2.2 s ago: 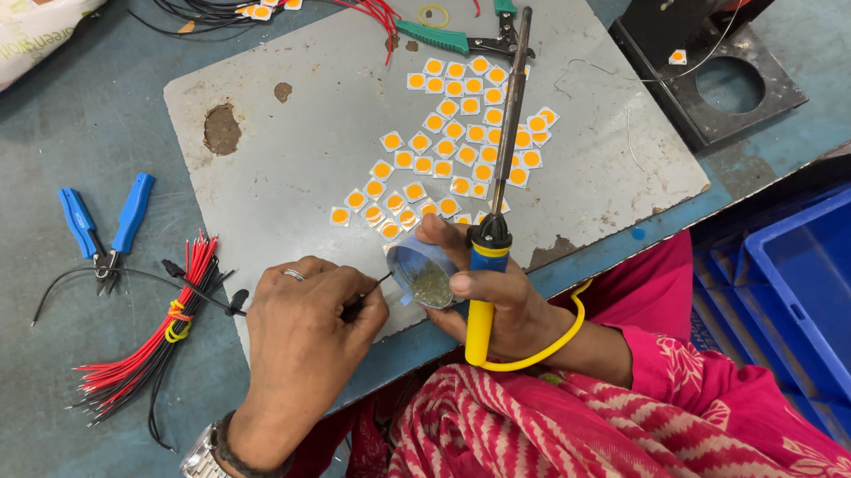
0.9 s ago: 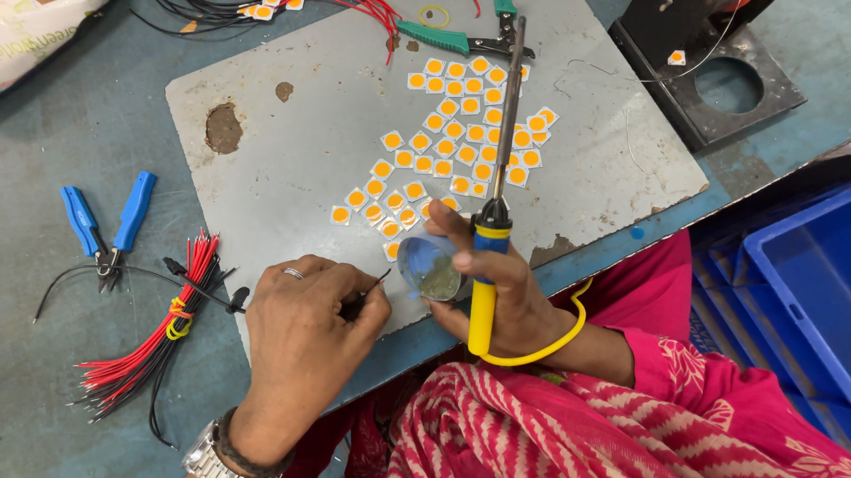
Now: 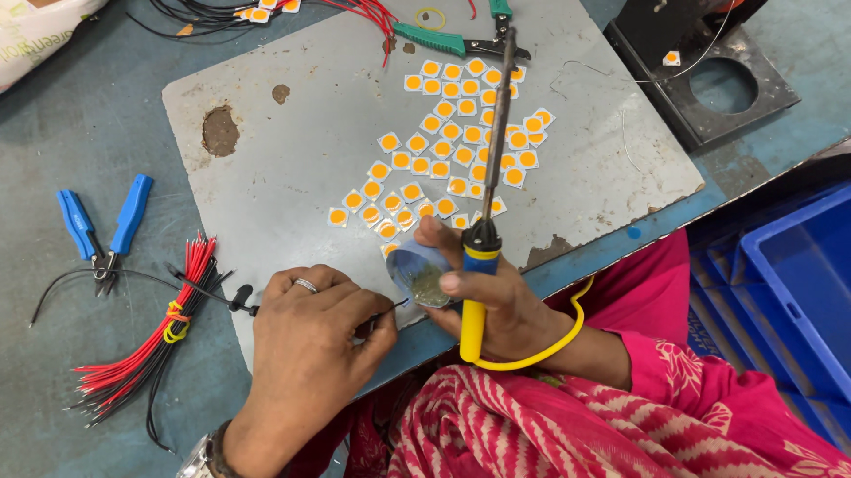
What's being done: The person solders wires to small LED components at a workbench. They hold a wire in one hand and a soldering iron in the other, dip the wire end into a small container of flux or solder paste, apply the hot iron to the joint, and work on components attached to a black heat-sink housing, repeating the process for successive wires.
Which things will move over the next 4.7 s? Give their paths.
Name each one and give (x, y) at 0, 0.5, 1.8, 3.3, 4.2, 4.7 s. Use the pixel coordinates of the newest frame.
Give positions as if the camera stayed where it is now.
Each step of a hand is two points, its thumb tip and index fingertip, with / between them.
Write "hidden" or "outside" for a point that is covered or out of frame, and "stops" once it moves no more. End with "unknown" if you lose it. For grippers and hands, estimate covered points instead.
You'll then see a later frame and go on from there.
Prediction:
yellow and blue soldering iron: (483, 242) (467, 255) (670, 153) (487, 241) (466, 242) (574, 227)
small blue flux container: (422, 276) (412, 287) (568, 200) (593, 173) stops
white and yellow LED chip: (480, 220) (480, 220) (480, 220) (446, 296) (423, 301) (425, 299)
left hand: (387, 317)/(382, 320) (389, 321)/(382, 317) (390, 298)/(384, 295) (403, 344)/(400, 324) (411, 341)/(406, 324) (411, 339)/(410, 314)
right hand: (428, 310)/(444, 286) (427, 315)/(431, 300) (539, 228)/(617, 175) (457, 300)/(458, 279) (440, 300)/(436, 279) (607, 288)/(601, 220)

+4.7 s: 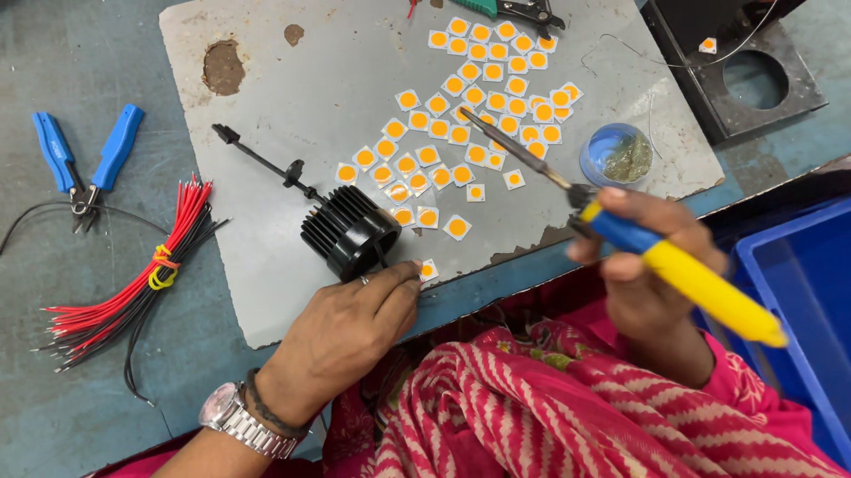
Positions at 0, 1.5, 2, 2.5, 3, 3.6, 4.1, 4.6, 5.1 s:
yellow and blue soldering iron: (592, 210) (570, 272) (572, 271) (567, 277) (565, 279) (570, 270) (558, 271) (580, 252) (481, 203)
black finned heat-sink housing with cable: (351, 232) (354, 228) (355, 229) (356, 228) (356, 227) (356, 226) (356, 224) (355, 221) (348, 212)
left hand: (408, 310)/(410, 285) (412, 308)/(412, 287) (411, 308)/(409, 292) (415, 306)/(410, 291) (413, 306)/(409, 293) (413, 304)/(409, 292) (413, 297)/(407, 287) (410, 292)/(404, 285) (405, 283)/(399, 273)
right hand: (620, 274)/(618, 205) (570, 273)/(562, 255) (573, 271)/(567, 255) (566, 279)/(559, 261) (567, 278)/(560, 261) (576, 272)/(571, 256) (556, 270)/(549, 256) (595, 250)/(590, 231) (479, 251)/(478, 219)

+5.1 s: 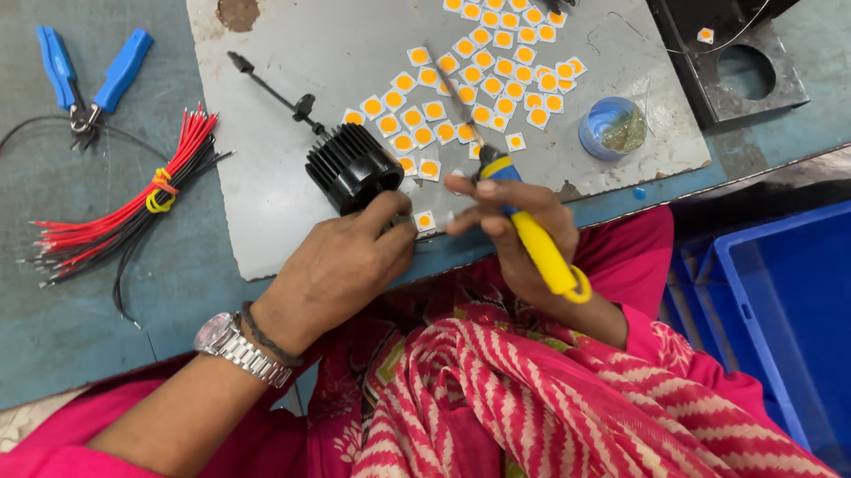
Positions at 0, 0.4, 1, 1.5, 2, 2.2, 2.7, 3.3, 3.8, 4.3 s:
yellow and blue soldering iron: (497, 167) (450, 160) (463, 163) (462, 172) (466, 149) (469, 150) (450, 158) (442, 176) (466, 163) (452, 175)
black finned heat-sink housing with cable: (354, 167) (363, 155) (362, 140) (368, 141) (382, 143) (384, 144) (383, 148) (388, 151) stops
white and yellow LED chip: (424, 220) (422, 223) (416, 233) (411, 237) (406, 244) (401, 246) (397, 250) (395, 246) (399, 239) (401, 233)
left hand: (407, 251)/(402, 239) (407, 242)/(399, 232) (403, 228)/(400, 222) (409, 234)/(405, 224) (411, 238)/(411, 229) (408, 243)/(418, 222) (395, 245)/(400, 238) (384, 253)/(401, 248) (393, 249)/(405, 235) (393, 259)/(385, 249)
right hand: (491, 218)/(493, 185) (446, 217)/(436, 197) (431, 238)/(444, 201) (426, 240)/(443, 209) (427, 234)/(447, 188) (423, 232)/(446, 186) (421, 234)/(423, 199) (420, 237)/(411, 218) (430, 231)/(436, 203) (423, 236)/(421, 211)

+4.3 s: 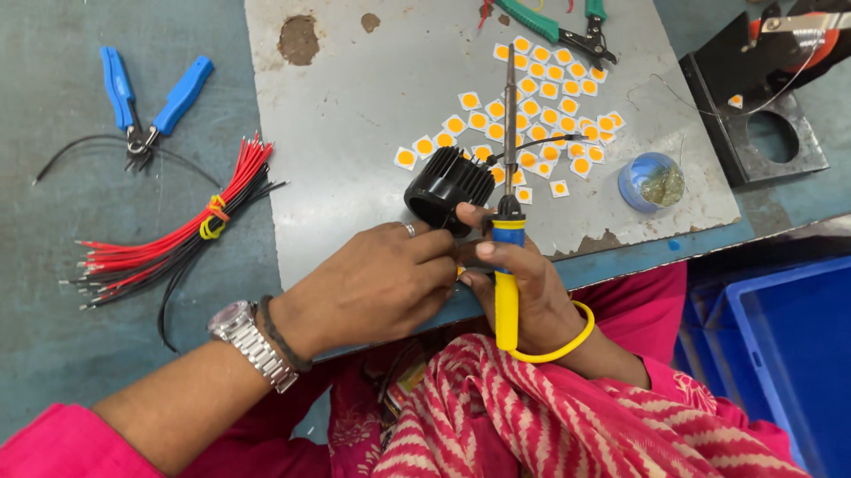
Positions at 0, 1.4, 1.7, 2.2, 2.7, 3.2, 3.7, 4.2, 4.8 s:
yellow and blue soldering iron: (509, 216) (529, 216) (604, 248) (670, 307) (595, 300) (583, 324) (643, 309) (653, 315) (617, 316)
left hand: (443, 295)/(436, 285) (434, 299)/(432, 289) (435, 298)/(432, 289) (435, 295)/(429, 293) (435, 293)/(426, 294) (434, 295)/(426, 296) (435, 297)/(426, 298) (428, 299)/(429, 291) (427, 305)/(433, 292)
right hand: (469, 273)/(484, 252) (475, 278)/(505, 250) (564, 302)/(586, 275) (715, 323)/(681, 295) (601, 300)/(589, 285) (583, 326)/(574, 319) (648, 312)/(641, 289) (661, 316)/(656, 293) (622, 327)/(618, 298)

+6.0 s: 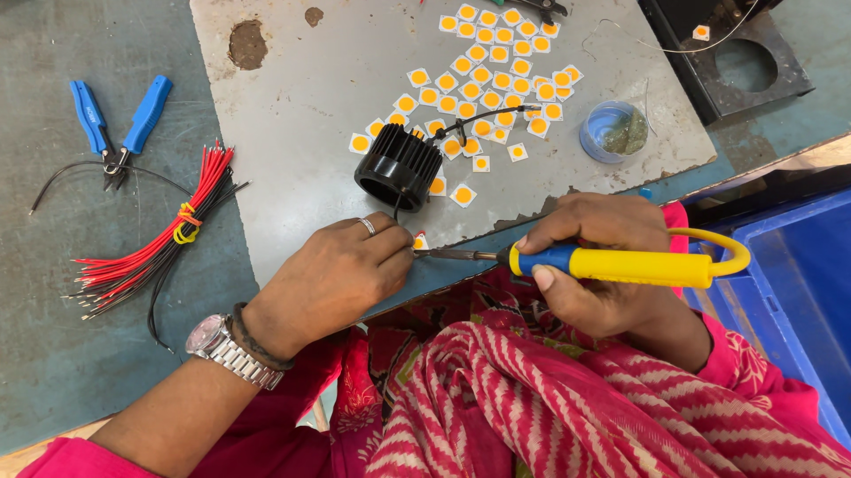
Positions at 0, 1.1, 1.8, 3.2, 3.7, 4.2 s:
yellow and blue soldering iron: (539, 260) (533, 260) (510, 270) (661, 95) (695, 118) (685, 124)
black finned heat-sink housing with cable: (399, 167) (392, 169) (391, 171) (303, 131) outside outside
white and yellow LED chip: (420, 243) (420, 243) (420, 243) (258, 96) outside outside
left hand: (391, 274)/(395, 263) (395, 275)/(390, 269) (393, 275)/(388, 269) (256, 73)/(270, 81) outside unknown
right hand: (535, 268)/(535, 245) (530, 270)/(528, 249) (517, 286)/(508, 259) (644, 145)/(673, 99) (665, 168)/(697, 133) (665, 175)/(692, 140)

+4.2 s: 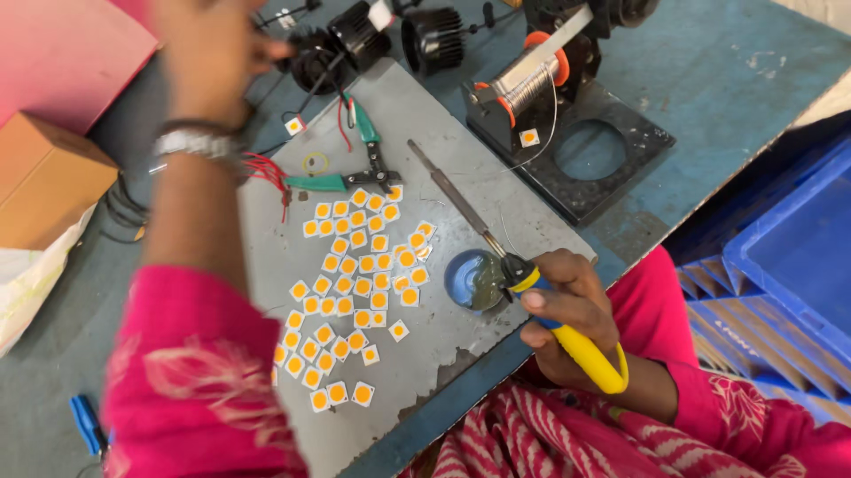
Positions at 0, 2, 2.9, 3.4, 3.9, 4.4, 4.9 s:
yellow and blue soldering iron: (521, 276) (499, 289) hidden hidden hidden (502, 255) (477, 262)
right hand: (524, 338)/(531, 296) (505, 341)/(513, 299) unknown

